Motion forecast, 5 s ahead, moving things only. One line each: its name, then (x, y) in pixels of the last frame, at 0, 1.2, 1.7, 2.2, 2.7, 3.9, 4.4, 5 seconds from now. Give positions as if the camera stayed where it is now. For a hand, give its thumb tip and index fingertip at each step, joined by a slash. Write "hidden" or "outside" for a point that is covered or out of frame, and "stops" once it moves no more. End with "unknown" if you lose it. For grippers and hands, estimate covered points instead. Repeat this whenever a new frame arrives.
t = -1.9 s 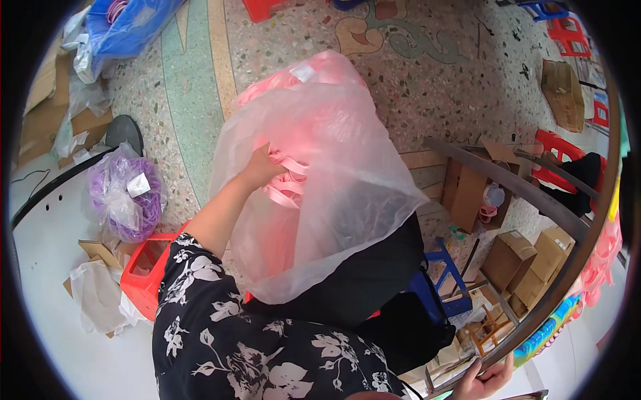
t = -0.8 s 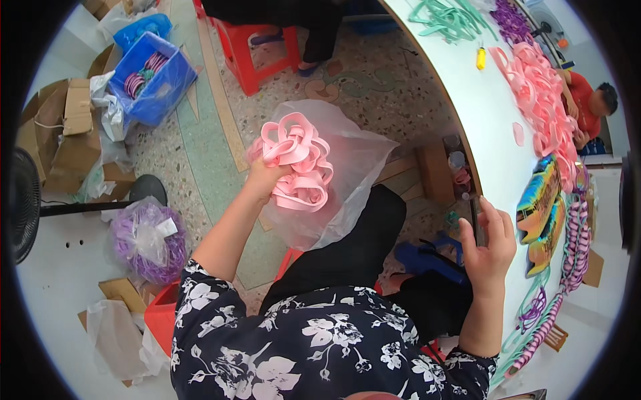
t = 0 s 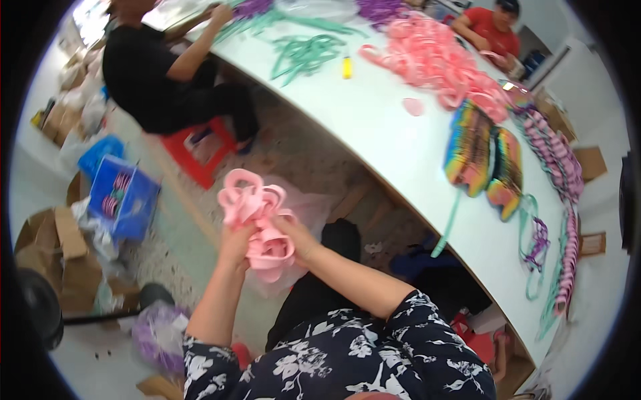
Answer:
bunch of pink goggle frames: (258, 222) (421, 96) (416, 100) stops
pink goggle frame: hidden hidden hidden (454, 130) (422, 328) (423, 284) (432, 307) (418, 314)
rainbow mirrored goggle lens: hidden hidden hidden hidden (497, 198) (455, 300) (451, 318) (430, 334)
left hand: (261, 219)/(253, 195) (411, 60)/(392, 51) (425, 51)/(416, 46) (458, 111)/(460, 115) (427, 322)/(428, 313) (416, 282)/(426, 275) (412, 296)/(422, 294) (433, 298)/(427, 305)
right hand: (274, 213)/(266, 208) (426, 141)/(432, 122) (450, 197)/(456, 179) (496, 238)/(502, 230) (495, 210)/(507, 198) (449, 319)/(458, 305) (457, 322)/(453, 305) (430, 342)/(434, 323)

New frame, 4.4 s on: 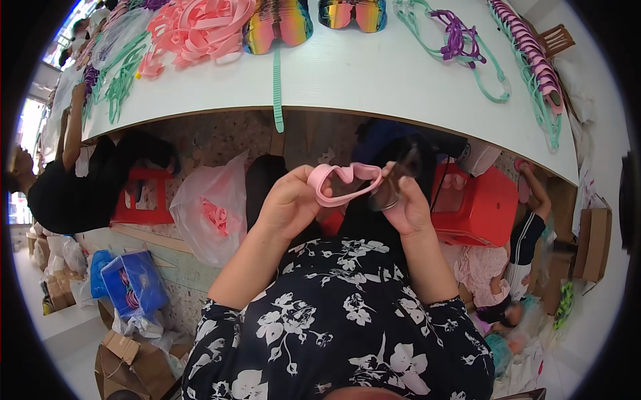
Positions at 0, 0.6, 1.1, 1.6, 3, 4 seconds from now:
pink goggle frame: (346, 183) (347, 200) (335, 188) (340, 188) (336, 201) (336, 214)
rainbow mirrored goggle lens: (395, 180) (370, 215) (353, 192) (354, 196) (347, 207) (339, 214)
left hand: (308, 187)/(319, 177) (349, 171)/(352, 183) (324, 163)/(331, 168) (332, 170)/(335, 177) (343, 233)/(350, 187) (332, 240)/(342, 196)
right hand: (405, 180)/(387, 163) (378, 225)/(367, 199) (363, 209)/(374, 187) (366, 210)/(375, 187) (357, 224)/(366, 202) (364, 215)/(354, 196)

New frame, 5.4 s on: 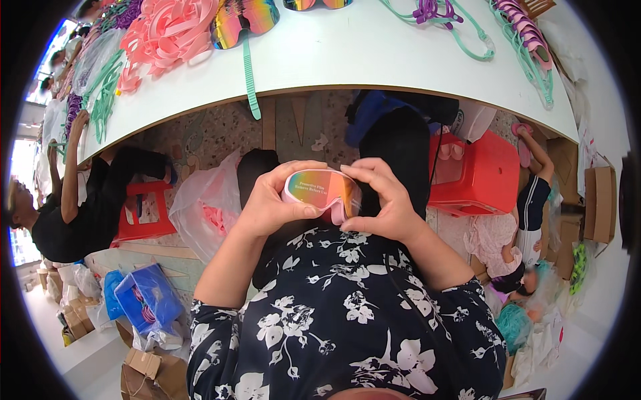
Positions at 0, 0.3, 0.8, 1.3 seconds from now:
right hand: (345, 222)/(347, 165) (356, 189)/(345, 173) (349, 208)/(349, 174) (344, 221)/(346, 177)

